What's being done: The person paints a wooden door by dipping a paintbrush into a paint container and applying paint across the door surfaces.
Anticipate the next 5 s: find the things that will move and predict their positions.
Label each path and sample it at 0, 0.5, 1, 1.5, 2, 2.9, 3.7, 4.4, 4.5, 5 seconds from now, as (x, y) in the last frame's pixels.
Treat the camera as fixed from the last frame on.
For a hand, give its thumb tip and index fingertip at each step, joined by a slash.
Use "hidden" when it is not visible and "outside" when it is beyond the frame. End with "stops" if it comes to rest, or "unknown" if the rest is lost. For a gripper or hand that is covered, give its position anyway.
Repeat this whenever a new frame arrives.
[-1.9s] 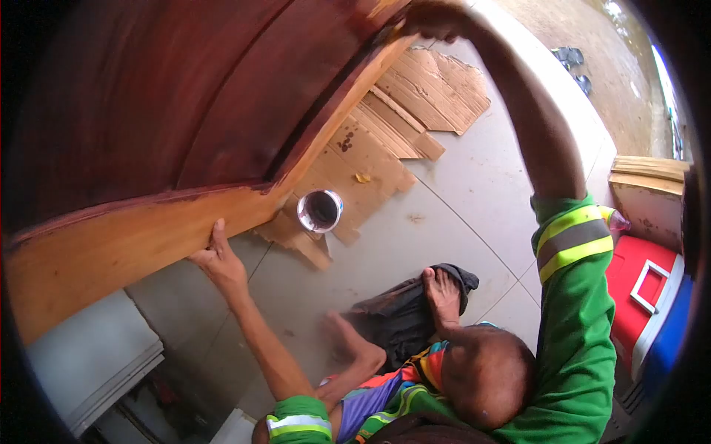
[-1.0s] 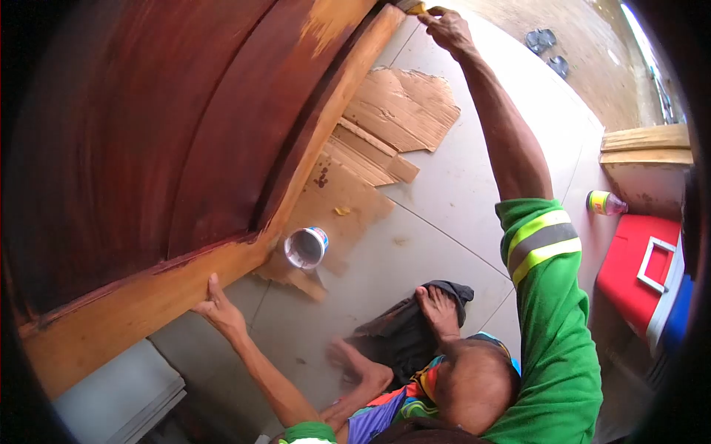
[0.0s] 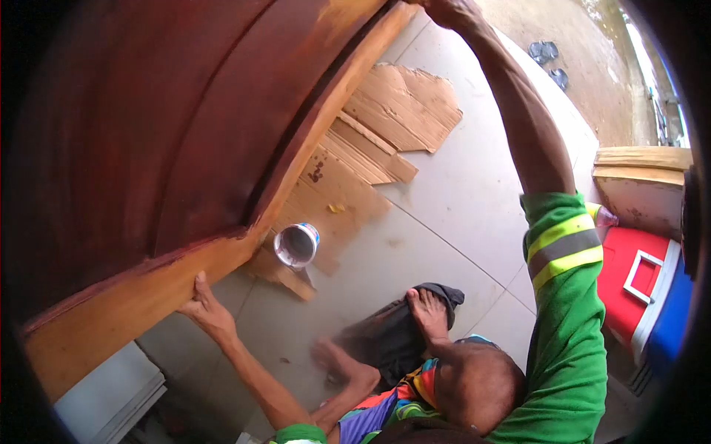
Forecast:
yellow-handled paintbrush: (395, 12) (394, 15) (394, 17) (351, 63) (350, 106) (372, 43) (471, 210) (547, 382) (556, 407) hidden
left hand: (196, 275)/(167, 282) (196, 273)/(167, 277) (196, 274)/(168, 279) (197, 273)/(168, 278) (194, 274)/(168, 279) (193, 272)/(170, 275) (266, 282)/(242, 272) (327, 251)/(274, 239) (333, 265)/(269, 243) unknown
right hand: outside/(433, 7) outside/(414, 6) (416, 16)/(381, 15) (392, 43)/(359, 44) (372, 99)/(351, 99) (385, 34)/(393, 40) (474, 235)/(479, 237) (540, 403)/(538, 409) (547, 426)/(545, 431) unknown

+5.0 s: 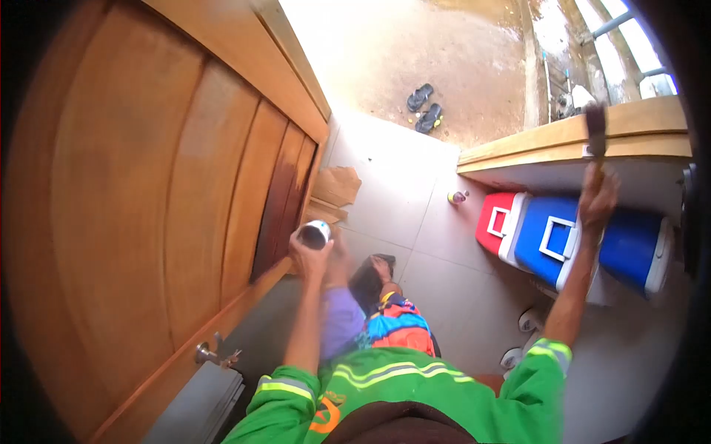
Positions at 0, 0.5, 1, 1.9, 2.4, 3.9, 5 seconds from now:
yellow-handled paintbrush: (595, 150) (645, 95) (641, 78) (650, 108) (650, 111) (651, 108) (424, 154)
small white paint can: (314, 235) (316, 155) (321, 111) (321, 86) (316, 93) (321, 115) (377, 163)
left hand: (331, 242)/(299, 230) (332, 169)/(297, 142) (336, 126)/(304, 97) (338, 97)/(303, 71) (333, 103)/(295, 76) (338, 128)/(305, 97) (383, 170)/(368, 152)
right hand: (587, 173)/(596, 168) (649, 112)/(657, 112) (641, 86)/(650, 97) (649, 115)/(657, 115) (649, 120)/(658, 121) (650, 117)/(658, 116) (418, 162)/(415, 161)

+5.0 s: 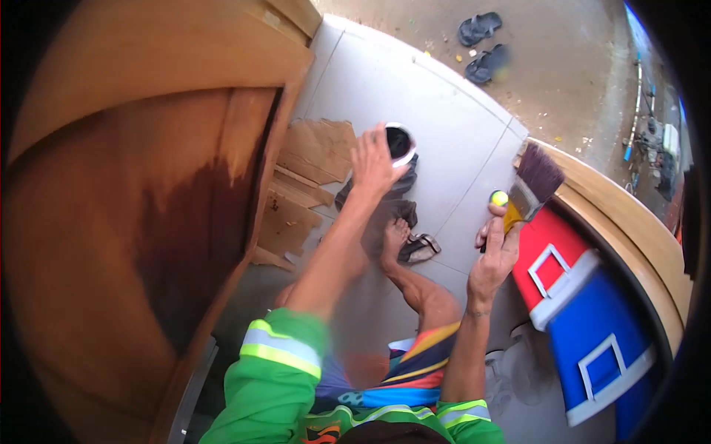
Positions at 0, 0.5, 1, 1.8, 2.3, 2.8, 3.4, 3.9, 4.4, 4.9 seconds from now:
yellow-handled paintbrush: (519, 204) (539, 170) (564, 214) (572, 253) (567, 246) (566, 231) (547, 189) (421, 112) stops
small white paint can: (394, 144) (410, 109) stops
left hand: (405, 165)/(381, 122) (412, 115)/(385, 88) (361, 83)/(356, 83) (363, 81)/(359, 84) (361, 89)/(354, 91) (357, 96)/(352, 97) (361, 89)/(357, 95) (326, 119)/(321, 123) (276, 176)/(283, 171) (277, 258)/(277, 264)
right hand: (500, 222)/(493, 209) (519, 190)/(513, 181) (545, 226)/(539, 211) (553, 259)/(551, 244) (548, 253)/(546, 238) (545, 239)/(544, 222) (530, 208)/(531, 195) (433, 121)/(435, 121) (427, 117)/(428, 113) (430, 118)/(431, 115)

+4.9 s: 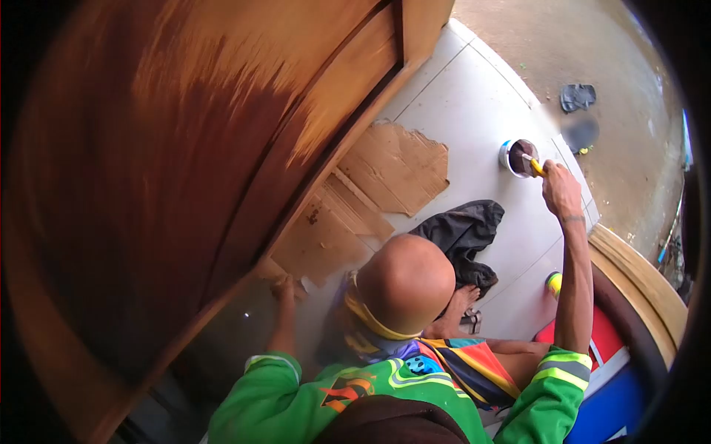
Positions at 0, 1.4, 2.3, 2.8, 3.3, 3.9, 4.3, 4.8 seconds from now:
yellow-handled paintbrush: (533, 164) (523, 162) (470, 197) (426, 230) (411, 263) (423, 270) (424, 261) (332, 270)
small white paint can: (518, 158) (518, 158) (473, 186) (431, 212) (419, 234) stops
black cloth: (462, 238) (462, 238) (424, 288) (378, 307) stops
left hand: (286, 277)/(283, 284) (330, 255)/(320, 232) (408, 304)/(406, 296) (328, 291)/(331, 272) (308, 298)/(311, 285) (266, 354)/(270, 348) (216, 355)/(213, 337) (210, 329)/(210, 325)
right hand: (548, 176)/(548, 172) (537, 169)/(536, 162) (490, 203)/(484, 197) (427, 236)/(440, 235) (420, 274)/(421, 270) (430, 289)/(433, 278) (419, 279)/(426, 269) (338, 287)/(339, 275)

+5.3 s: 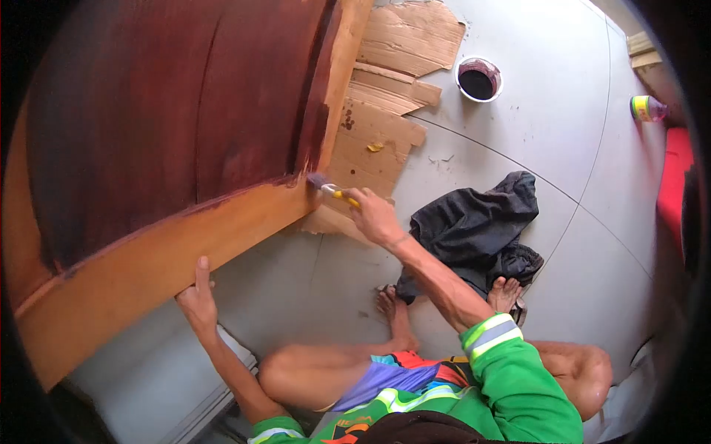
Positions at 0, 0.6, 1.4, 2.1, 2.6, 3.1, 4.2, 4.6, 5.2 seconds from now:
yellow-handled paintbrush: (333, 191) (334, 168) (370, 71) (372, 65) (344, 131) (330, 166) (338, 214) (332, 198) (318, 191)
left hand: (198, 258)/(196, 256) (199, 255)/(200, 258) (197, 259)/(198, 263) (266, 225)/(267, 233) (296, 198)/(293, 202) (274, 202)/(281, 201) (279, 210)/(282, 208) (274, 212)/(274, 208) (267, 210)/(263, 208)
right hand: (355, 210)/(350, 197) (364, 174)/(354, 162) (380, 98)/(380, 81) (380, 80)/(380, 75) (352, 148)/(354, 138) (343, 187)/(342, 175) (339, 233)/(344, 221) (336, 224)/(339, 209) (335, 210)/(329, 197)

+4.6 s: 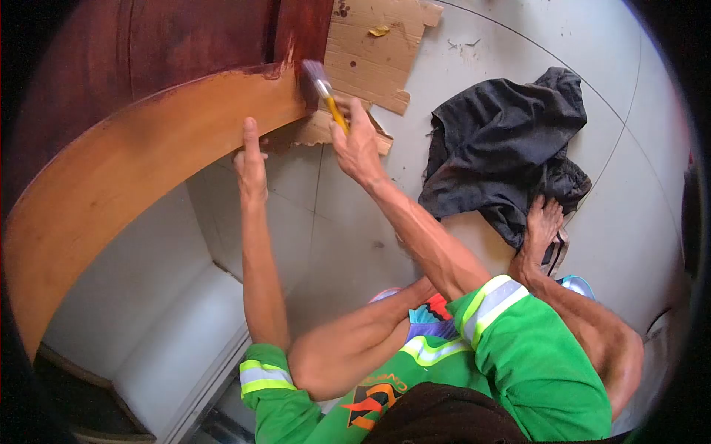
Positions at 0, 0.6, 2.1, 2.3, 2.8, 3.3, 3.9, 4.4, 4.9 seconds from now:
yellow-handled paintbrush: (327, 94) (306, 86) outside (302, 17) (319, 144) (341, 125) (347, 132) (259, 131) (338, 131)
left hand: (249, 120)/(254, 123) (240, 121)/(241, 125) (241, 122)/(236, 121) (243, 121)/(238, 120) (246, 125)/(239, 125) (248, 127)/(242, 126) (233, 136)/(233, 129) (172, 169)/(187, 147) (173, 168)/(182, 145)
right hand: (336, 127)/(338, 108) (332, 108)/(322, 91) (351, 9)/outside (334, 49)/(320, 26) (340, 165)/(338, 146) (344, 156)/(352, 143) (365, 153)/(358, 135) (307, 164)/(280, 145) (364, 151)/(347, 138)

